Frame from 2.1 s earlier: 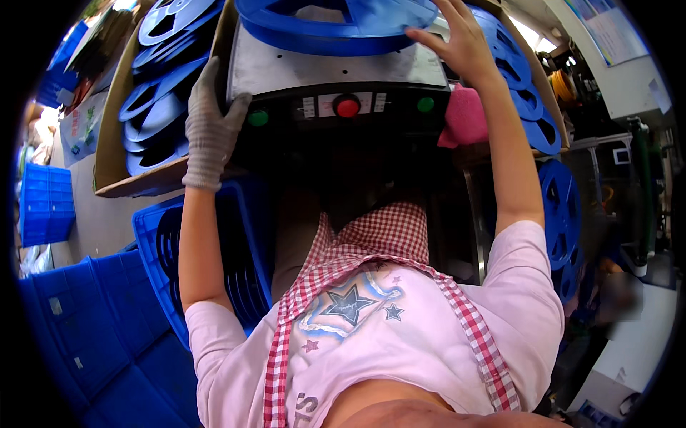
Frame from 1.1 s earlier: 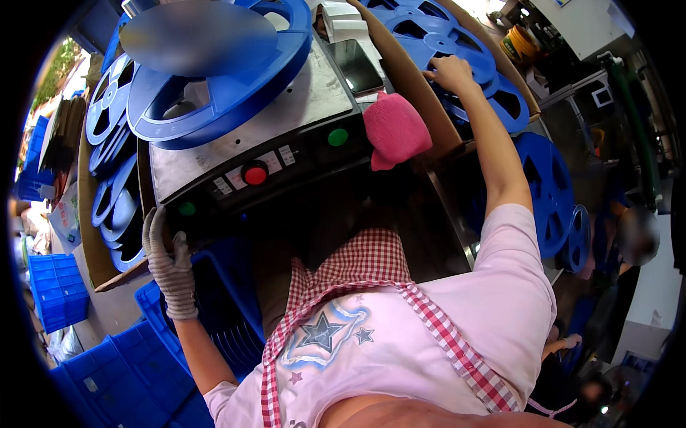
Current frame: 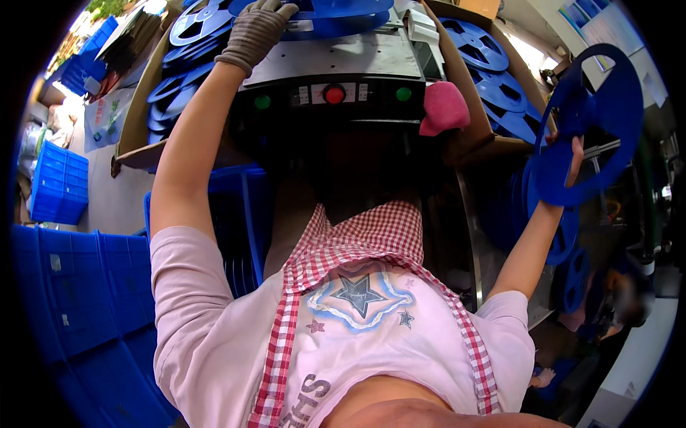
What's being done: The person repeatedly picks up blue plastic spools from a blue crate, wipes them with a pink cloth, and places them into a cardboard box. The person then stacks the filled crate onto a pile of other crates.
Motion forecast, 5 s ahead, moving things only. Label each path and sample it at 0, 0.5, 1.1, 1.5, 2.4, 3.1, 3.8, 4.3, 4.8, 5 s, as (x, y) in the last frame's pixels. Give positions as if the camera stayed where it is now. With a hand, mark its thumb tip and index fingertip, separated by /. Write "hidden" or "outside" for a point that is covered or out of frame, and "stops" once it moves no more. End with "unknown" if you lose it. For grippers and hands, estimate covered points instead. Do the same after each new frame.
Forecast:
blue plastic spool: (316, 9) (167, 238) (208, 243) hidden hidden hidden hidden hidden hidden hidden
blue spool half with hub: (584, 123) (532, 138) (496, 124) (513, 145) (436, 133) (357, 144) (352, 146) (325, 144) (356, 28) (343, 11)
blue spool half: hidden hidden hidden hidden (357, 143) (284, 144) (305, 154) (274, 156) (349, 44) (342, 25)
left hand: (278, 20)/(287, 10) (136, 249)/(130, 231) (198, 223)/(195, 217) (170, 82)/(170, 63) (393, 251)/(393, 197) (307, 159)/(301, 134) (316, 168)/(292, 121) (323, 162)/(316, 134) (288, 38)/(297, 30) (282, 31)/(289, 18)
right hand: (574, 138)/(562, 125) (542, 164)/(513, 133) (511, 151)/(477, 126) (521, 182)/(496, 144) (402, 148)/(363, 139) (340, 156)/(339, 116) (329, 159)/(331, 120) (333, 161)/(340, 114) (374, 33)/(379, 11) (356, 10)/outside

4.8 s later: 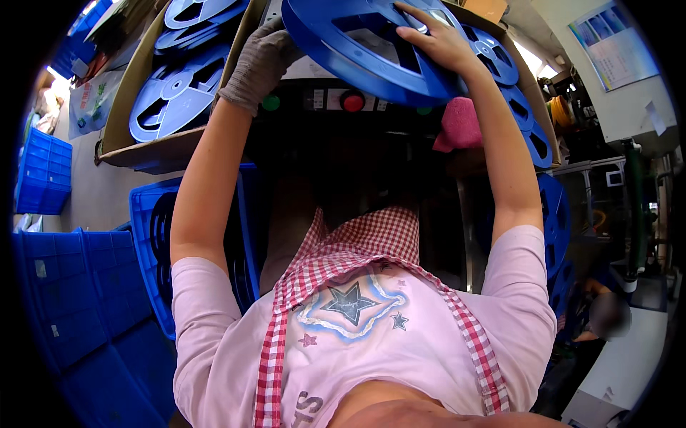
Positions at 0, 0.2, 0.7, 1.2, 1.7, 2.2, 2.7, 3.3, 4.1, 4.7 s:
blue spool half with hub: (381, 27) (361, 3) (354, 6) (345, 3) (345, 3) (345, 3) (345, 3) (345, 3) outside (171, 282)
blue spool half: (370, 45) (358, 20) (352, 23) (343, 10) (343, 10) (343, 10) (343, 10) (343, 10) (284, 17) (192, 290)
blue spool half with hub: hidden hidden hidden hidden hidden hidden (474, 18) (482, 19) (511, 59) (539, 48)
blue spool half: (202, 5) (202, 5) (202, 5) (202, 5) (201, 2) (197, 24) (171, 68) (225, 5) hidden hidden
left hand: (296, 31)/(306, 22) (285, 22)/(295, 6) (270, 38)/(272, 24) (253, 103)/(238, 55) (196, 35)/(188, 20) (200, 52)/(190, 42) (172, 111)/(168, 94) (265, 36)/outside (185, 22)/outside (140, 315)/(132, 296)
right hand: (401, 35)/(404, 8) (376, 4)/outside (360, 3)/outside (426, 109)/(441, 63) (453, 105)/(465, 83) (519, 92)/(528, 77) (482, 49)/(485, 36) (482, 44)/(485, 30) (502, 70)/(507, 65) (546, 70)/(554, 71)

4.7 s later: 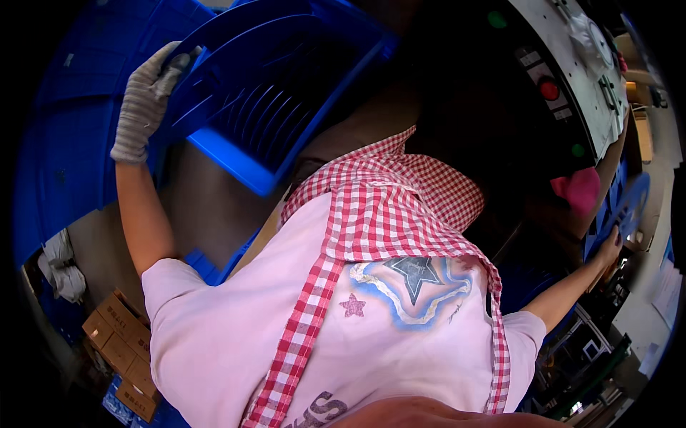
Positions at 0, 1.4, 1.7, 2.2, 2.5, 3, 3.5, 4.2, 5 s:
blue spool half with hub: (629, 212) (589, 326) (609, 299) (592, 121) (604, 180) (594, 161) (575, 121) (617, 49) (612, 46)
blue spool half: hidden hidden hidden (499, 6) (570, 115) (545, 77) (508, 46) (601, 48) (597, 46)
right hand: (617, 227)/(620, 234) (570, 332)/(580, 302) (589, 307)/(598, 273) (596, 155)/(607, 114) (603, 181)/(618, 148) (595, 175)/(610, 141) (591, 188)/(617, 154) (624, 61)/(632, 57) (584, 151)/(620, 146)

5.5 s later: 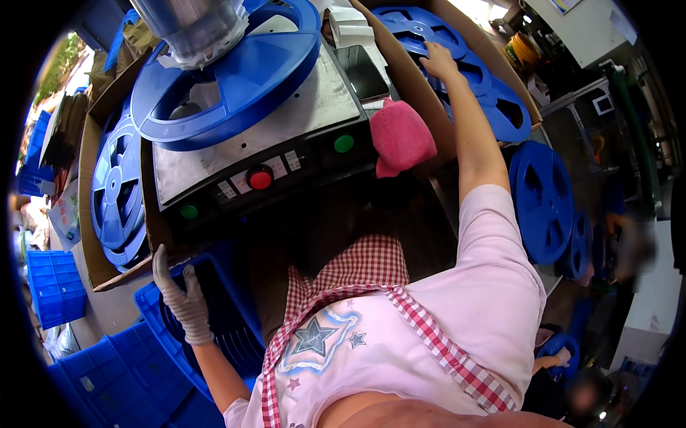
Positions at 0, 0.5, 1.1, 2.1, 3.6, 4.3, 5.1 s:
blue spool half with hub: (225, 59) (225, 59) (225, 59) (143, 375) hidden hidden hidden
blue spool half: (230, 77) (230, 77) (230, 77) (158, 373) hidden hidden hidden
blue spool half with hub: (420, 32) (459, 71) (488, 106) (536, 166) (488, 182) (256, 207) (300, 216)
blue spool half: (115, 184) (115, 184) (115, 184) hidden (113, 179) (155, 278) (236, 257)
left hand: (185, 267)/(163, 247) (204, 271)/(193, 248) (194, 238)/(183, 207) (130, 391)/(115, 380) (122, 186)/(103, 177) (187, 288)/(163, 233) (260, 301)/(205, 226)
right hand: (420, 59)/(424, 41) (465, 71)/(457, 64) (472, 108)/(489, 92) (534, 205)/(493, 163) (476, 239)/(451, 195) (253, 265)/(233, 205) (271, 265)/(256, 209)

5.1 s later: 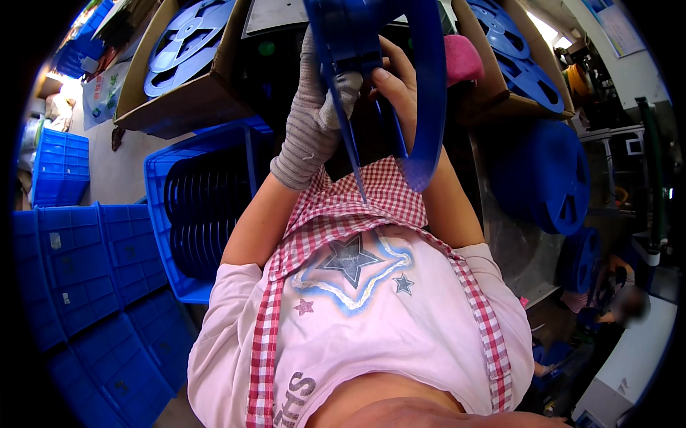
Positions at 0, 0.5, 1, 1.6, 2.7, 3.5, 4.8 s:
blue spool half with hub: (402, 59) (405, 65) (358, 63) outside outside outside (224, 198)
blue spool half: (334, 64) (338, 70) (321, 80) outside outside outside (237, 202)
blue spool half with hub: hidden hidden hidden hidden (514, 32) (590, 93) (502, 104)
left hand: (354, 88)/(319, 31) (367, 86)/(351, 58) (361, 86)/(357, 54) outside (278, 73)/(262, 40) (332, 0)/outside (194, 195)/(191, 187)
right hand: (372, 73)/(370, 37) (375, 82)/(378, 44) (388, 87)/(401, 30) outside (511, 43)/(520, 33) (595, 118)/(599, 108) (512, 139)/(483, 99)

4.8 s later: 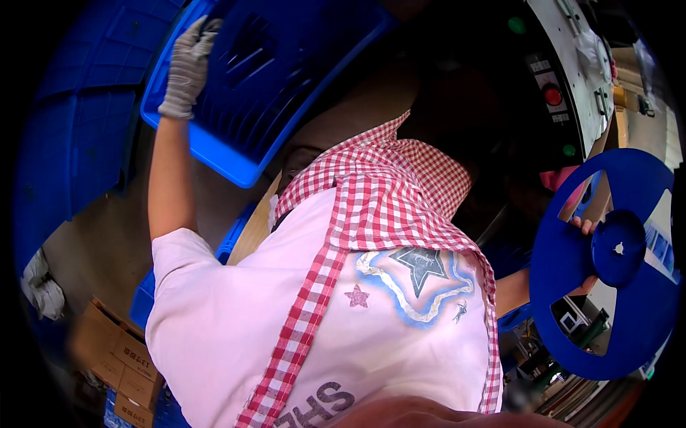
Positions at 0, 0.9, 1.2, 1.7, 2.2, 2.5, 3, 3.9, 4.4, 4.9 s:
blue spool half with hub: (252, 53) (265, 33) (284, 40) hidden hidden hidden hidden hidden hidden hidden
blue spool half: (265, 67) (276, 45) (294, 51) hidden hidden hidden hidden hidden hidden hidden
blue spool half with hub: (613, 257) (607, 253) (600, 261) (594, 256) (595, 292) (577, 335) (596, 247) (566, 156) (558, 146) (573, 171)
blue spool half: hidden hidden hidden hidden hidden hidden hidden (498, 28) (502, 67) (525, 106)
left hand: (212, 29)/(214, 16) (240, 4)/outside (274, 2)/outside (305, 39)/(307, 29) unknown
right hand: (595, 282)/(606, 232) (581, 286)/(593, 233) (579, 285)/(589, 234) (575, 280)/(585, 229) (564, 305)/(584, 262) (543, 340)/(568, 321) (582, 254)/(598, 227) (556, 169)/(578, 142) (553, 159)/(572, 131) (554, 162)/(581, 138)

